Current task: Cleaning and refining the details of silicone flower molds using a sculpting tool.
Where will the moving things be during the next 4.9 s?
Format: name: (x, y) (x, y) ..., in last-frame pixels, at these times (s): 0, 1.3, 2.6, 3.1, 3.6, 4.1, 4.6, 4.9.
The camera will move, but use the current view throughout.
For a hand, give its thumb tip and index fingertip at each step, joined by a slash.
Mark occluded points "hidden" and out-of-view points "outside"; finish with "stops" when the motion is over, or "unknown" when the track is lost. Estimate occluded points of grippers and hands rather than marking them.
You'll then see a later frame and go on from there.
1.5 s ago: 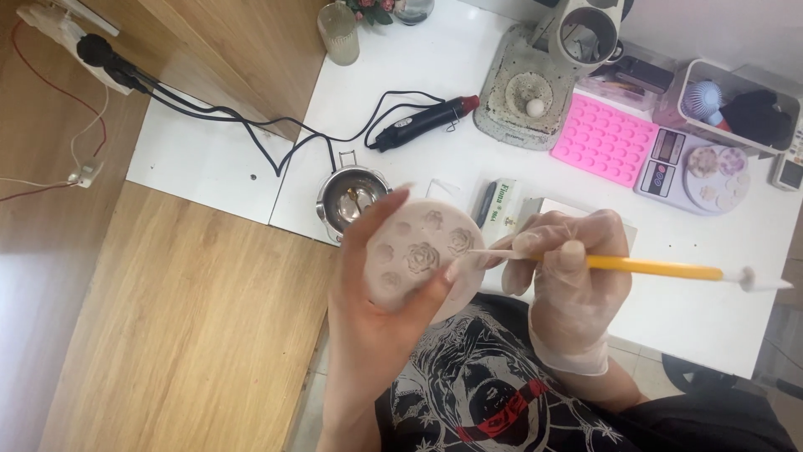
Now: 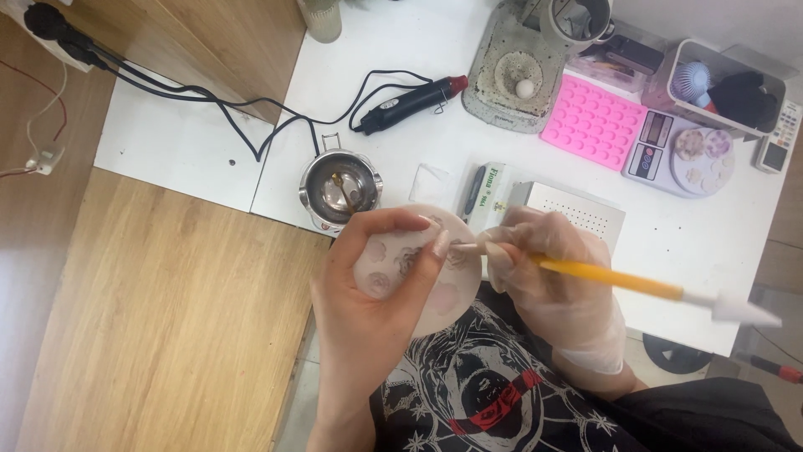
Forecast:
round silicone flower mold: (417, 270) (393, 260) (363, 260) (361, 264) (340, 261) (479, 228) (520, 210) (528, 215)
yellow sculpting tool with white tips: (611, 277) (527, 171) (422, 199) (432, 192) (486, 198) (634, 277) (670, 277) (687, 260)
left hand: (438, 240)/(423, 224) (409, 239)/(399, 223) (355, 245)/(351, 240) (355, 251)/(349, 246) (321, 251)/(317, 252) (418, 218)/(411, 174) (463, 218)/(473, 202) (469, 220)/(476, 206)
right hand: (494, 248)/(508, 250) (490, 183)/(488, 209) (392, 199)/(393, 196) (402, 192)/(404, 194) (448, 186)/(451, 185) (567, 218)/(591, 233) (591, 228)/(614, 242) (607, 216)/(615, 237)

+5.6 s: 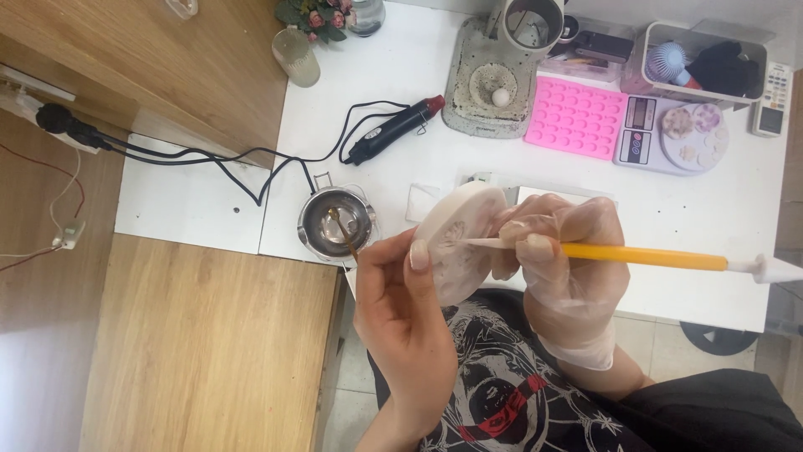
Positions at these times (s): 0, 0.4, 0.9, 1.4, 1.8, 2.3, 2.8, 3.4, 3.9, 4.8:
round silicone flower mold: (462, 244) (460, 243) (457, 244) (452, 241) (459, 238) (451, 237) (454, 244) (439, 278) (426, 278) (400, 312)
yellow sculpting tool with white tips: (627, 255) (625, 258) (601, 273) (583, 273) (578, 286) (598, 261) (593, 267) (612, 283) (598, 266) (544, 218)
right hand: (539, 236)/(554, 244) (531, 245)/(548, 242) (494, 245)/(522, 242) (486, 249)/(514, 246) (481, 249)/(516, 248) (506, 232)/(523, 248) (508, 247)/(526, 253) (516, 265)/(539, 257) (505, 247)/(524, 256) (463, 248)/(486, 252)

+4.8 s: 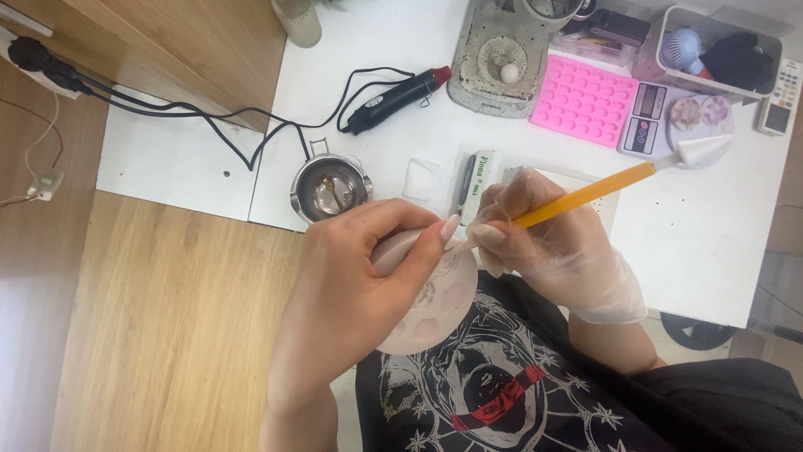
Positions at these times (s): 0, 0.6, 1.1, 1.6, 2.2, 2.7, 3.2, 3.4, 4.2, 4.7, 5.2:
round silicone flower mold: (420, 289) (402, 295) (332, 299) (366, 312) (367, 302) (372, 306) (328, 339) (325, 307) (435, 178) (491, 162) (492, 153)
yellow sculpting tool with white tips: (580, 197) (536, 182) (476, 168) (409, 196) (406, 205) (421, 196) (444, 190) (450, 190) (563, 175) (742, 217) (637, 258)
left hand: (440, 223)/(435, 221) (431, 235)/(434, 240) (302, 237)/(312, 234) (366, 261)/(358, 254) (361, 251)/(378, 269) (363, 261)/(381, 268) (301, 287)/(299, 281) (278, 261)/(292, 250) (380, 166)/(380, 146) (447, 172)/(423, 132) (466, 167)/(432, 130)
right hand: (488, 225)/(510, 230) (460, 233)/(492, 236) (435, 177)/(437, 184) (380, 200)/(382, 198) (380, 205)/(384, 203) (394, 200)/(398, 199) (409, 190)/(415, 194) (414, 183)/(407, 187) (508, 148)/(502, 115) (701, 193)/(676, 184) (555, 197)/(578, 194)

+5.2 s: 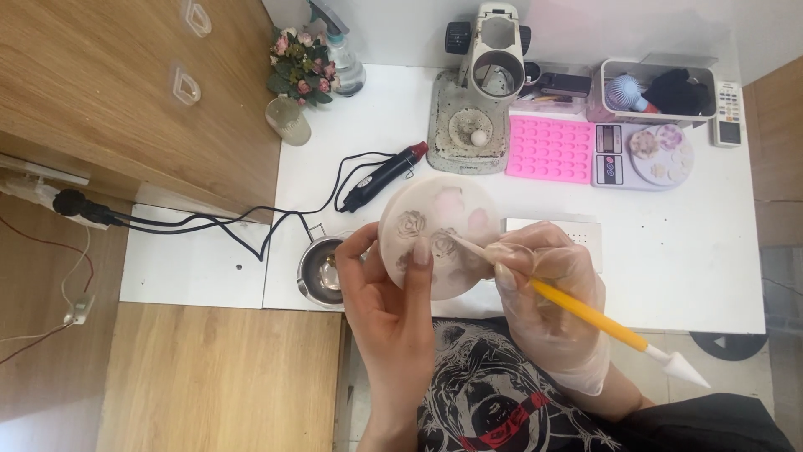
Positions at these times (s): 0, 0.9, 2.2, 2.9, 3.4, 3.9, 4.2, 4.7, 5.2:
round silicone flower mold: (439, 236) (440, 228) hidden hidden (443, 206) (451, 265) (466, 266) (473, 263) (463, 226)
yellow sculpting tool with white tips: (577, 308) (559, 277) hidden hidden (727, 299) (664, 315) (661, 303) (661, 286) (655, 236)
right hand: (501, 262)/(518, 258) (489, 248)/(501, 244) (633, 261)/(621, 238) (620, 243)/(624, 211) (702, 268)/(673, 237) (644, 307)/(565, 286) (622, 286)/(585, 272) (629, 270)/(602, 268) (639, 215)/(614, 219)

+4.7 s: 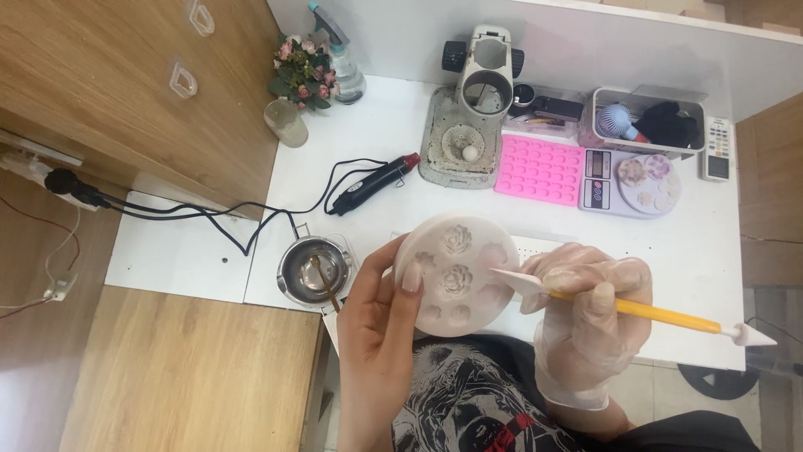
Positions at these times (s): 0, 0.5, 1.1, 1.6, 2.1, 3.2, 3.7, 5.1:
round silicone flower mold: (455, 274) (449, 237) (437, 276) (348, 289) (279, 309) (306, 312) (306, 308) (298, 303)
yellow sculpting tool with white tips: (634, 309) (632, 260) (504, 234) (385, 254) (317, 305) (334, 287) (327, 290) (347, 279)
left hand: (412, 275)/(412, 240) (401, 242)/(414, 228) (404, 252)/(411, 259) (319, 271)/(336, 272) (250, 296)/(265, 298) (275, 291)/(294, 298) (279, 291)/(297, 301) (255, 303)/(278, 312)
right hand: (604, 291)/(580, 287) (617, 239)/(594, 241) (441, 232)/(458, 221) (347, 254)/(364, 241) (283, 300)/(294, 291) (300, 286)/(312, 280) (296, 287)/(308, 281) (317, 261)/(327, 248)

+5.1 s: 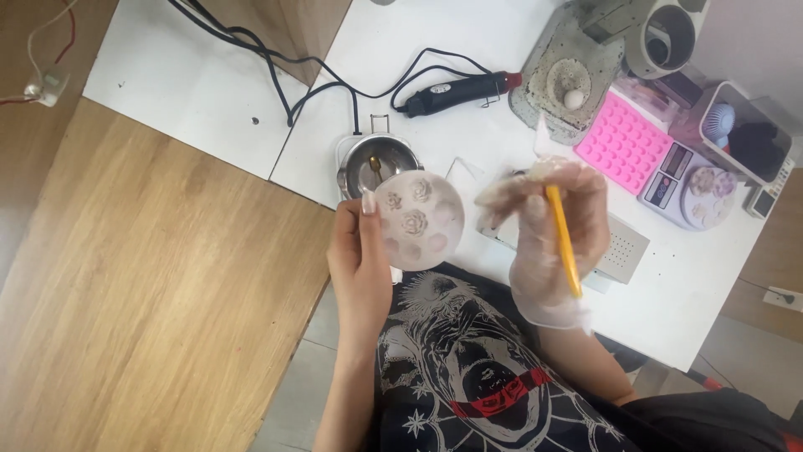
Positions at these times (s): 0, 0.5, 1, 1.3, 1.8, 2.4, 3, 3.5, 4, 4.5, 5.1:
round silicone flower mold: (415, 221) (476, 242) (483, 214) (478, 190) (487, 178) (443, 177) (441, 186) (402, 187) (380, 189) (379, 191) (371, 186)
yellow sculpting tool with white tips: (561, 230) (619, 272) (696, 285) (704, 316) (677, 315) (612, 317) (580, 300) (487, 266) (473, 226) (456, 234) (442, 220)
left hand: (366, 205)/(382, 222) (430, 232)/(432, 237) (470, 255)/(444, 201) (494, 258)/(449, 179) (450, 246)/(427, 189) (446, 253)/(402, 204) (442, 254)/(419, 223) (400, 233)/(388, 211) (388, 229)/(371, 211) (391, 234)/(373, 216) (389, 226)/(367, 205)
right hand: (524, 193)/(534, 180) (545, 243)/(562, 237) (654, 268)/(647, 259) (641, 274)/(644, 271) (582, 282)/(592, 268) (560, 292)/(554, 272) (517, 263)/(525, 243) (434, 240)/(445, 231) (428, 208)/(439, 201) (414, 217)/(419, 206) (402, 209)/(406, 201)

